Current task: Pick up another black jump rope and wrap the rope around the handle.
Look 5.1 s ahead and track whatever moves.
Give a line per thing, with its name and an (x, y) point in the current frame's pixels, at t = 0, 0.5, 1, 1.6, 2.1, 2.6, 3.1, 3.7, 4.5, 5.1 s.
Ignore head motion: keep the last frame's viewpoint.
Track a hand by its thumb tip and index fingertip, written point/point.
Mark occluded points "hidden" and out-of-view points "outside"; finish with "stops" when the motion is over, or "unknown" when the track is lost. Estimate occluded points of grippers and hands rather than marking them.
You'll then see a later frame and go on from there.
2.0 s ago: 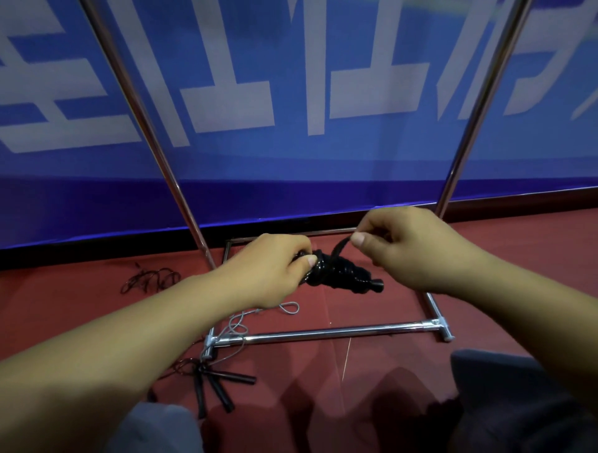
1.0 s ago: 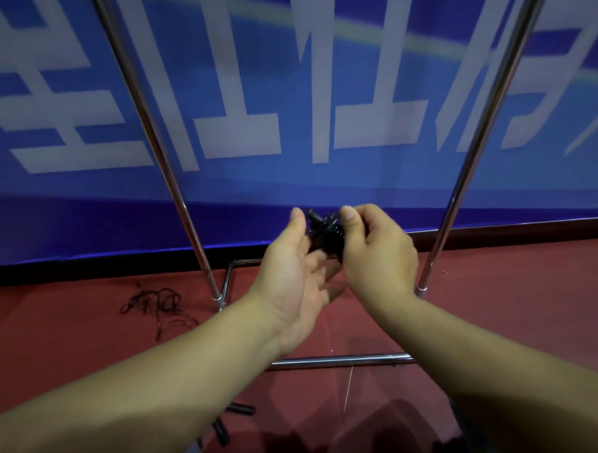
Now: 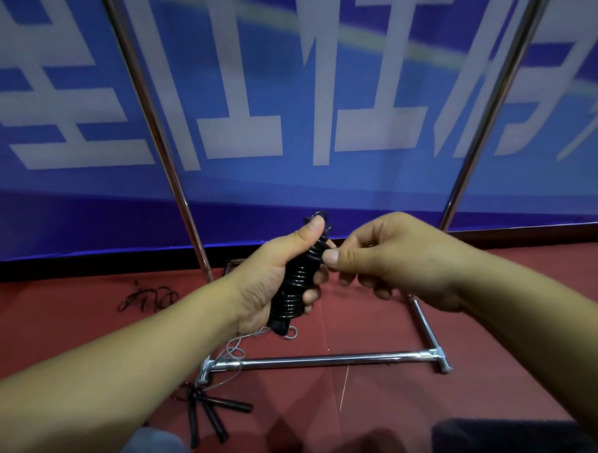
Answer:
black jump rope with black cord: (298, 276) (304, 282) (307, 282) (328, 285) (296, 292) (290, 294) (293, 302) stops
left hand: (328, 218)/(335, 253) (336, 232)/(350, 260) (332, 230)/(337, 262) (328, 228)/(358, 261) (320, 236)/(326, 257) (318, 241)/(322, 259) (330, 256)/(325, 269) (337, 269)/(321, 253) (337, 272)/(323, 263) (340, 269)/(327, 267)
right hand: (324, 256)/(338, 278) (344, 247)/(341, 274) (351, 252)/(355, 228) (366, 243)/(357, 230) (332, 250)/(325, 234) (328, 245)/(321, 234) (326, 250)/(323, 231) (324, 241)/(325, 248) (327, 236)/(335, 243) (322, 243)/(318, 238)

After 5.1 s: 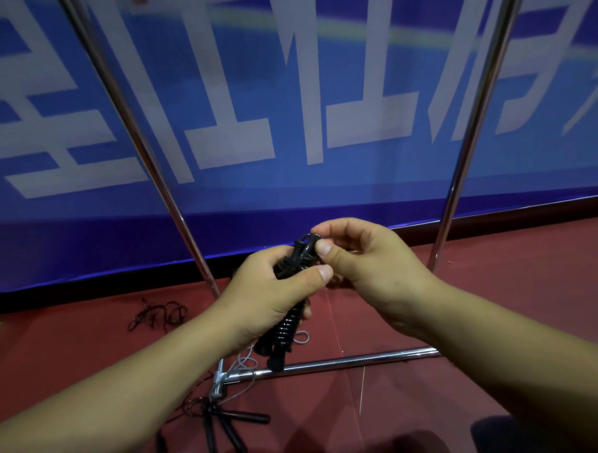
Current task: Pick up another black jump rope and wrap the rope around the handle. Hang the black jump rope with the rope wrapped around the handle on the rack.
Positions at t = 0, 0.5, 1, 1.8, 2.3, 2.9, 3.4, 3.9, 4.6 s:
black jump rope with black cord: (290, 306) (296, 305) (276, 308) (283, 255) hidden hidden hidden hidden outside
left hand: (335, 272)/(322, 270) (313, 249)/(320, 266) (303, 248)/(306, 269) (317, 254)/(284, 267) (326, 169)/(310, 214) outside outside outside (240, 269)/(247, 295)
right hand: (314, 246)/(310, 240) (316, 242)/(316, 246) (314, 251)/(308, 240) (315, 240)/(322, 250) (344, 157)/(336, 150) outside outside outside (287, 253)/(294, 268)

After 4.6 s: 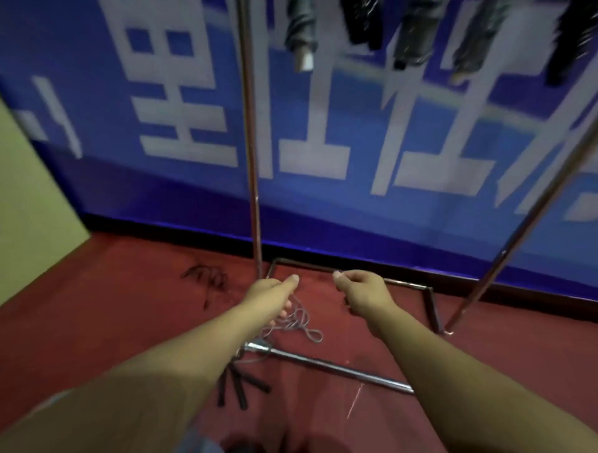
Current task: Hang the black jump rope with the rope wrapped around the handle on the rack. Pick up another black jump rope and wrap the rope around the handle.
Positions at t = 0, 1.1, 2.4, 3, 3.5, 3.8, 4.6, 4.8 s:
black-handled jump rope with gray cord: (254, 369) (242, 378) (361, 291) (372, 273) (343, 241) (314, 233) (246, 230) (286, 273)
left hand: (295, 274)/(294, 294) (246, 384)/(243, 391) (371, 277)/(379, 276) (366, 273)/(349, 256) (349, 208)/(357, 216) (320, 198)/(336, 196) (264, 206)/(263, 212) (309, 263)/(306, 265)
right hand: (333, 273)/(335, 287) (259, 374)/(256, 381) (411, 220)/(390, 213) (396, 254)/(388, 270) (373, 258)/(349, 270) (359, 259)/(337, 275) (347, 279)/(377, 299) (350, 253)/(364, 270)

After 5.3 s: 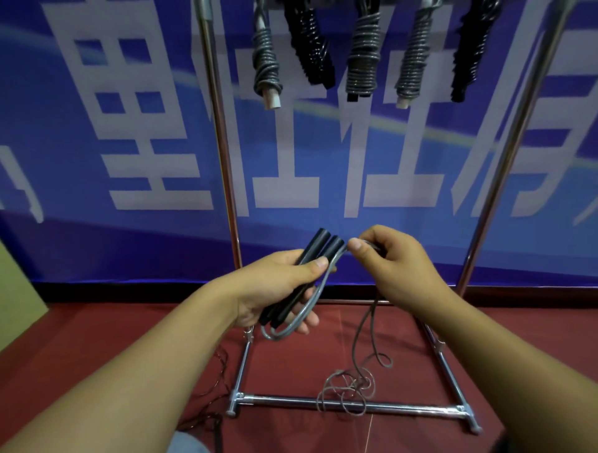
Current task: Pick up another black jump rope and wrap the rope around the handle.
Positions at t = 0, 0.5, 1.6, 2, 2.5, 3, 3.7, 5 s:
black-handled jump rope with gray cord: (302, 278) (308, 301) (331, 303) (331, 256) (312, 250) (303, 244) (301, 293) (307, 241)
left hand: (329, 259)/(337, 270) (343, 287)/(327, 311) (347, 300)/(343, 326) (339, 257)/(350, 270) (317, 243)/(325, 258) (306, 244)/(311, 257) (305, 299)/(292, 304) (307, 235)/(320, 249)
right hand: (350, 240)/(361, 257) (338, 256)/(329, 265) (355, 254)/(367, 267) (363, 233)/(364, 262) (358, 247)/(358, 268) (348, 264)/(343, 271) (349, 278)/(356, 279) (350, 264)/(351, 277)

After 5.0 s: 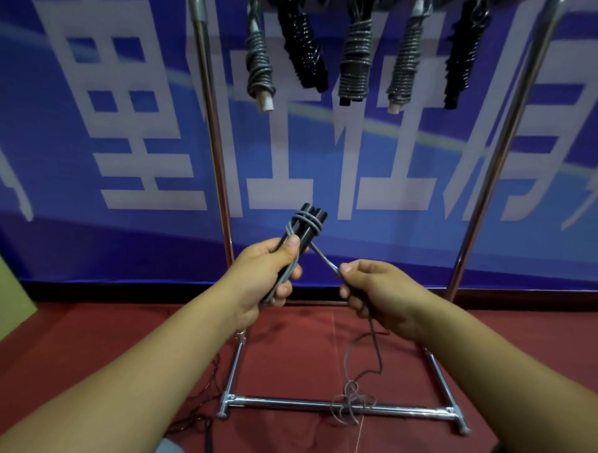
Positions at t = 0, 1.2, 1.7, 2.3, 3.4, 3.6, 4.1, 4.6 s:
black-handled jump rope with gray cord: (296, 243) (274, 230) (277, 240) (317, 305) (359, 291) (352, 251) (313, 253) (301, 264)
left hand: (296, 237)/(309, 251) (273, 230)/(278, 244) (274, 244)/(272, 254) (318, 312)/(309, 316) (356, 299)/(347, 314) (350, 252)/(352, 270) (313, 253)/(316, 269) (301, 268)/(300, 286)
right hand: (339, 267)/(340, 279) (337, 265)/(340, 285) (333, 273)/(342, 298) (349, 258)/(352, 282) (355, 294)/(352, 294) (349, 270)/(347, 297) (344, 287)/(351, 306) (341, 306)/(349, 310)

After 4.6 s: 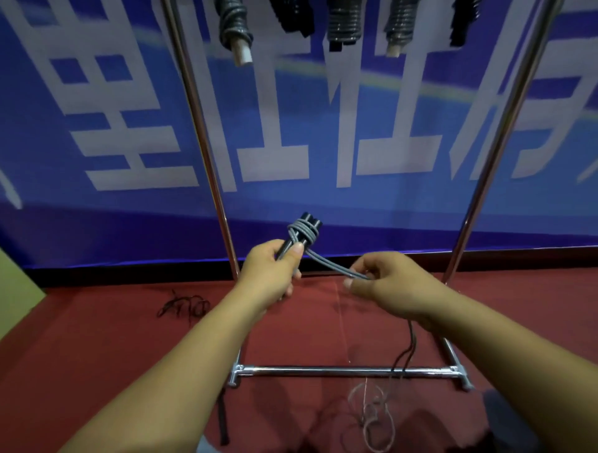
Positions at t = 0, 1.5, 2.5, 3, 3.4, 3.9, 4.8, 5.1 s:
black-handled jump rope with gray cord: (296, 239) (365, 322) (314, 240) (294, 242) (311, 257) (334, 289) (377, 309) (350, 266)
left hand: (297, 242)/(297, 261) (361, 332)/(351, 339) (314, 249)/(323, 259) (291, 249)/(293, 269) (305, 263)/(304, 272) (329, 295)/(329, 293) (363, 325)/(357, 332) (343, 292)/(341, 296)
right hand: (341, 280)/(349, 284) (359, 278)/(368, 286) (360, 266)/(364, 287) (360, 279)/(367, 302) (349, 290)/(357, 304) (363, 274)/(364, 279) (366, 284)/(368, 289) (350, 283)/(354, 307)

